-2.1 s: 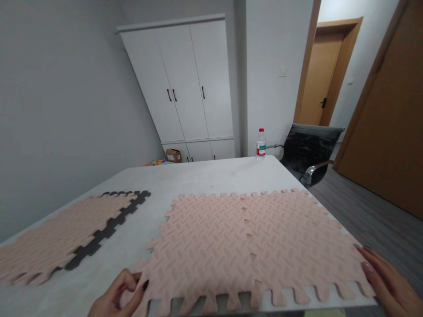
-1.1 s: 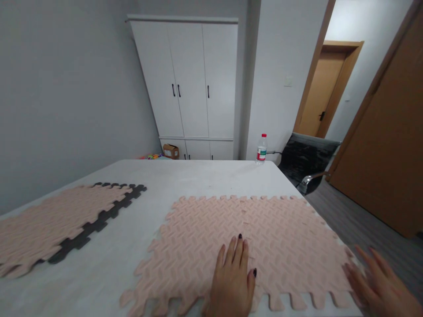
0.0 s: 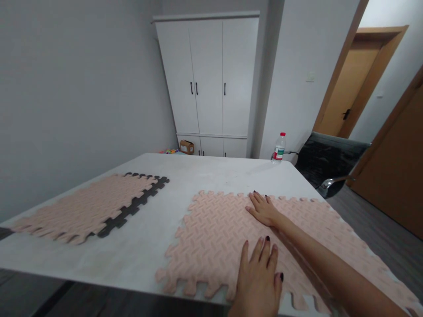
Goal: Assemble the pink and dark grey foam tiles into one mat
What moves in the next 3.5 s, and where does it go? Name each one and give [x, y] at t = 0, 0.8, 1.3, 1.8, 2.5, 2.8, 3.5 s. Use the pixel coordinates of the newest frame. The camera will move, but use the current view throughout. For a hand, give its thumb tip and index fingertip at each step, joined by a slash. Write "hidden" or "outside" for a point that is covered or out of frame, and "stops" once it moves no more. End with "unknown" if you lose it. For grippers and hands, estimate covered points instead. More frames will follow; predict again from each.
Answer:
pink foam tile: [94, 201] [79, 205] [92, 198] [214, 147] [287, 177] stops
left hand: [287, 278]/[280, 246] [127, 225]/[123, 217] [97, 211]/[91, 221] [198, 156]/[196, 156] [266, 191]/[261, 189] [268, 191]/[264, 184] [284, 199]/[283, 194]
right hand: [247, 208]/[250, 195] [250, 209]/[257, 198] [254, 204]/[256, 196] [297, 181]/[284, 183] [312, 193]/[319, 186] [311, 194]/[316, 187] [291, 184]/[297, 180]

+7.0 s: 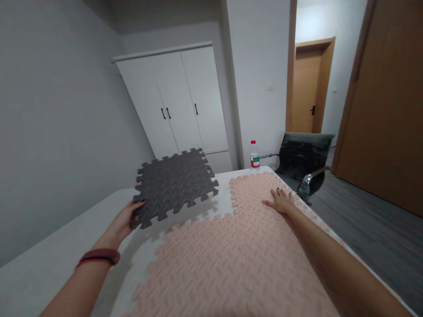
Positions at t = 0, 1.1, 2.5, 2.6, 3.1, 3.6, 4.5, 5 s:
right hand: [265, 201]/[273, 191] [264, 201]/[272, 190] [212, 210]/[218, 198] [213, 210]/[219, 198] [217, 197]/[221, 188] [222, 189]/[227, 184] [221, 189]/[223, 182] [216, 208]/[221, 197]

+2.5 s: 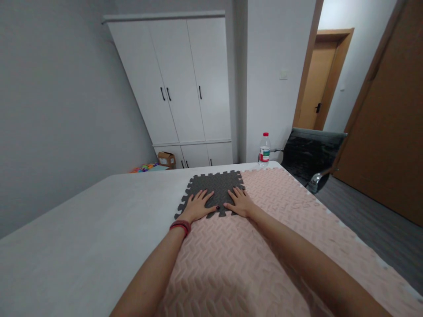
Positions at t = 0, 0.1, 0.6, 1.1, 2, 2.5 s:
right hand: [224, 205]/[229, 192] [225, 205]/[229, 191] [228, 190]/[231, 181] [232, 182]/[236, 177] [232, 182]/[234, 175] [228, 202]/[232, 191]

